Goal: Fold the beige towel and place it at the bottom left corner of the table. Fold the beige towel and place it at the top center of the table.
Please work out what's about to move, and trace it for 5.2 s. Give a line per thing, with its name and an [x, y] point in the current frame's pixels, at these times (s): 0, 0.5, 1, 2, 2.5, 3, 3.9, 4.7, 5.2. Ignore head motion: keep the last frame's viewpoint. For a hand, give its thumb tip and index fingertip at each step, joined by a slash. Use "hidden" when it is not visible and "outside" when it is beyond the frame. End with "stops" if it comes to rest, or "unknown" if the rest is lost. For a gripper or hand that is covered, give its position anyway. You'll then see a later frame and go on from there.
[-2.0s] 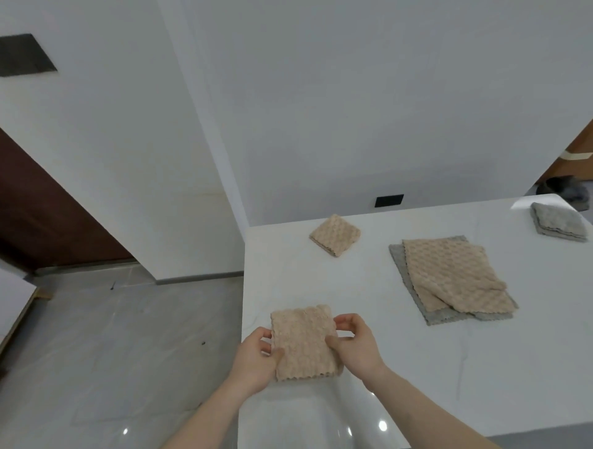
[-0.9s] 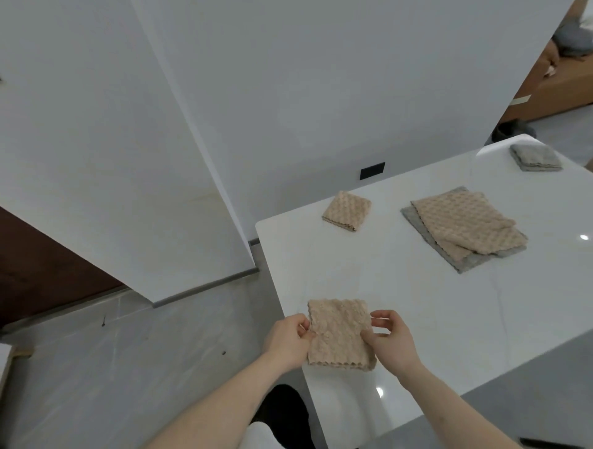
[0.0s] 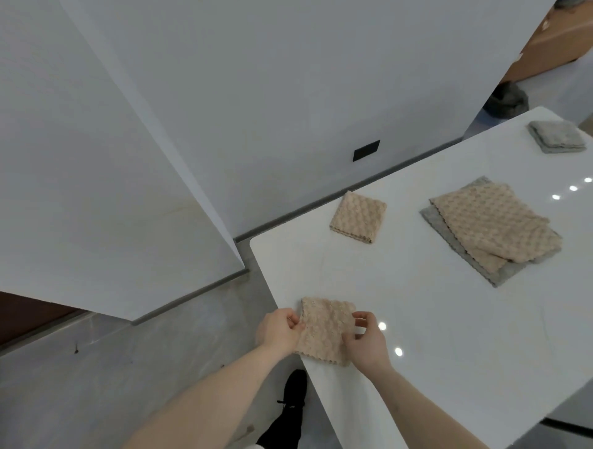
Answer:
left hand: [303, 322]/[301, 326] [297, 350]/[314, 327] [296, 370]/[313, 330] outside/[353, 419] [428, 425]/[417, 377] [545, 421]/[511, 378] outside/[571, 325] [525, 278]/[512, 266] [518, 281]/[507, 271]
right hand: [347, 331]/[352, 317] [338, 356]/[331, 322] [342, 377]/[336, 336] outside/[419, 396] [499, 424]/[478, 374] [591, 375]/[551, 334] outside [547, 258]/[533, 246] [540, 256]/[531, 246]

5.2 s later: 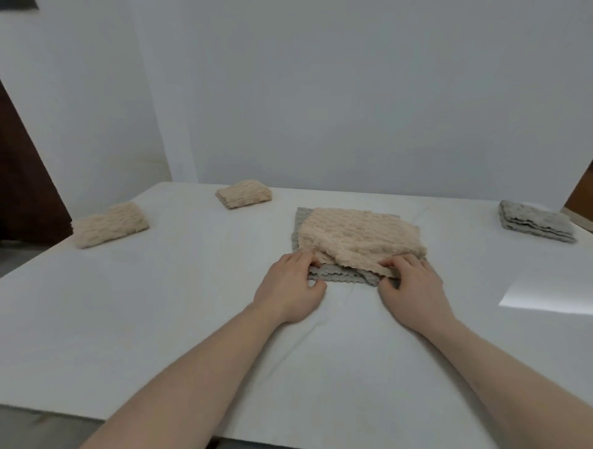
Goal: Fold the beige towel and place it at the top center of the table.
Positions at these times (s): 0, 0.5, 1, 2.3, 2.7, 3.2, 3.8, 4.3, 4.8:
beige textured towel: [359, 239] [359, 236] [358, 237] [359, 266] [354, 296] [360, 303] [352, 329] [345, 314] [346, 313]
left hand: [320, 277]/[320, 265] [308, 269]/[311, 249] [303, 255]/[303, 251] [290, 304]/[300, 301] [283, 360]/[292, 356] [226, 179]/[223, 198] [260, 237]/[243, 258] [267, 229]/[274, 239] [264, 246]/[275, 248]
right hand: [388, 281]/[381, 266] [401, 269]/[395, 268] [409, 258]/[406, 268] [420, 307]/[421, 319] [436, 370]/[436, 380] outside/[587, 231] [461, 243]/[463, 247] [444, 241]/[434, 241] [443, 255]/[432, 255]

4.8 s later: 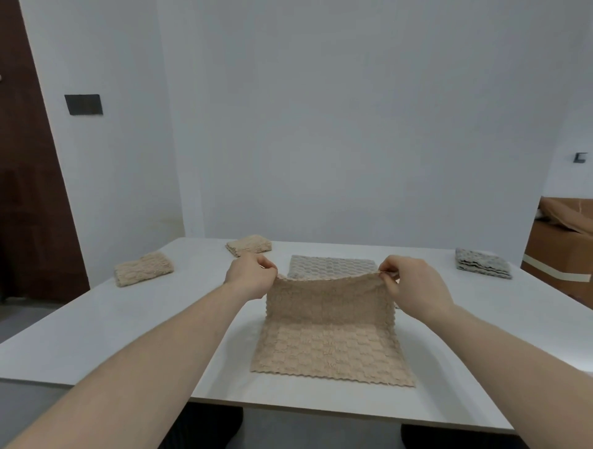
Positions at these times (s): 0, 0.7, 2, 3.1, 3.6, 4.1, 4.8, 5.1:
beige textured towel: [330, 329] [331, 348] [329, 350] [330, 337] [326, 332] stops
left hand: [270, 270]/[277, 271] [257, 335]/[266, 339] [255, 364]/[263, 364] [328, 339]/[314, 311] [303, 320]/[287, 301] [291, 328]/[278, 307] [272, 321]/[265, 303] [267, 319]/[265, 302]
right hand: [386, 273]/[380, 274] [401, 343]/[396, 344] [400, 378]/[399, 381] [352, 333]/[356, 312] [350, 325]/[354, 304] [361, 314]/[366, 301] [377, 316]/[382, 314] [360, 286]/[366, 284]

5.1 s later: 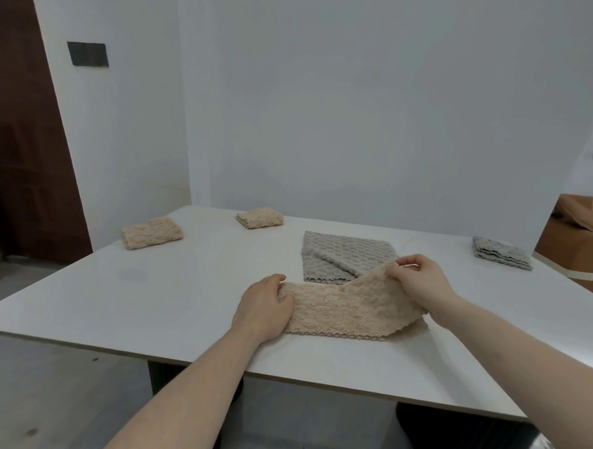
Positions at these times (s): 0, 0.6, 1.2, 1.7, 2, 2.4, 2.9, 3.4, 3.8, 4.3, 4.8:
beige textured towel: [350, 308] [321, 308] [314, 302] [312, 300] [309, 303] [314, 304] [312, 303] [312, 295] [326, 276] [308, 239] [220, 237]
left hand: [285, 292]/[282, 275] [288, 281]/[291, 292] [290, 283]/[284, 303] [299, 290]/[293, 295] [283, 291]/[282, 292] [305, 302]/[301, 277] [302, 299]/[281, 273] [300, 303]/[301, 270] [300, 285]/[312, 275] [275, 253]/[287, 231] [194, 242]/[206, 227]
right hand: [388, 265]/[393, 263] [312, 262]/[320, 253] [339, 294]/[339, 277] [327, 303]/[332, 278] [324, 305]/[328, 283] [324, 308]/[329, 283] [325, 308]/[337, 281] [324, 311]/[324, 283] [343, 281]/[338, 262] [341, 240]/[328, 218] [256, 237]/[247, 219]

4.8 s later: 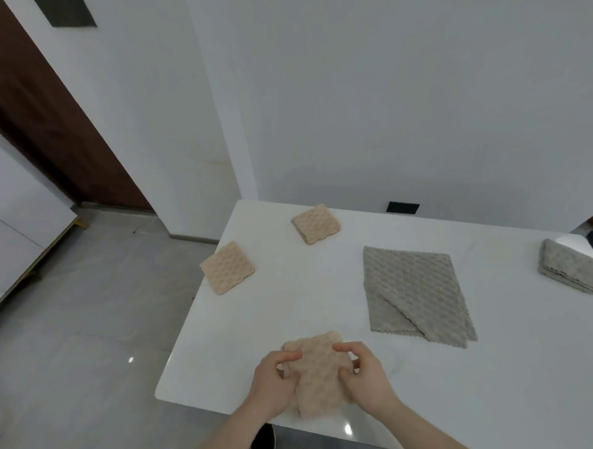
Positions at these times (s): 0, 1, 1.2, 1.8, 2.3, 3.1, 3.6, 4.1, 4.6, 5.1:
beige textured towel: [317, 372] [292, 385] [284, 375] [280, 383] [289, 387] [278, 385] [283, 385] [281, 385] [273, 385] [273, 385]
left hand: [296, 373]/[301, 355] [262, 390]/[271, 368] [257, 381]/[269, 360] [230, 342]/[244, 325] [203, 304]/[219, 280] [228, 394]/[252, 367] [257, 429]/[273, 389] [276, 430]/[283, 381] [343, 396]/[341, 374] [409, 371]/[399, 345]
right hand: [346, 371]/[335, 350] [311, 385]/[302, 364] [298, 379]/[294, 354] [278, 383]/[286, 356] [249, 392]/[265, 364] [273, 409]/[284, 378] [354, 448]/[352, 411] [370, 439]/[366, 403] [428, 420]/[420, 386] [484, 386]/[471, 357]

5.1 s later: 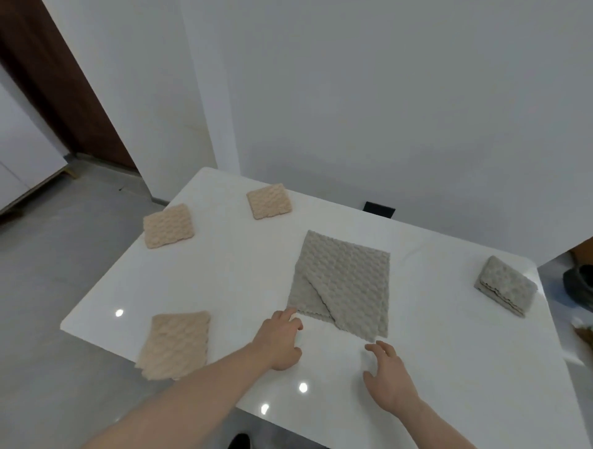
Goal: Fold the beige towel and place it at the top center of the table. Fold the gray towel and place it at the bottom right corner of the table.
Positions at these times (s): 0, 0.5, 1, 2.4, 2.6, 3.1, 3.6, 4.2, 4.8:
gray textured towel: [346, 280] [344, 283] [337, 286] [335, 304] [336, 303] [338, 300] [340, 300] [333, 362] [333, 344]
left hand: [297, 346]/[300, 322] [316, 319]/[316, 306] [300, 321]/[303, 315] [298, 329]/[303, 331] [293, 335]/[303, 336] [289, 326]/[297, 325] [280, 307]/[288, 309] [272, 348]/[266, 354] [278, 326]/[285, 328]
right hand: [368, 374]/[368, 347] [357, 328]/[357, 319] [364, 340]/[359, 350] [354, 355]/[353, 346] [358, 359]/[351, 350] [372, 352]/[365, 352] [404, 356]/[396, 353] [405, 383]/[405, 383] [386, 347]/[380, 345]

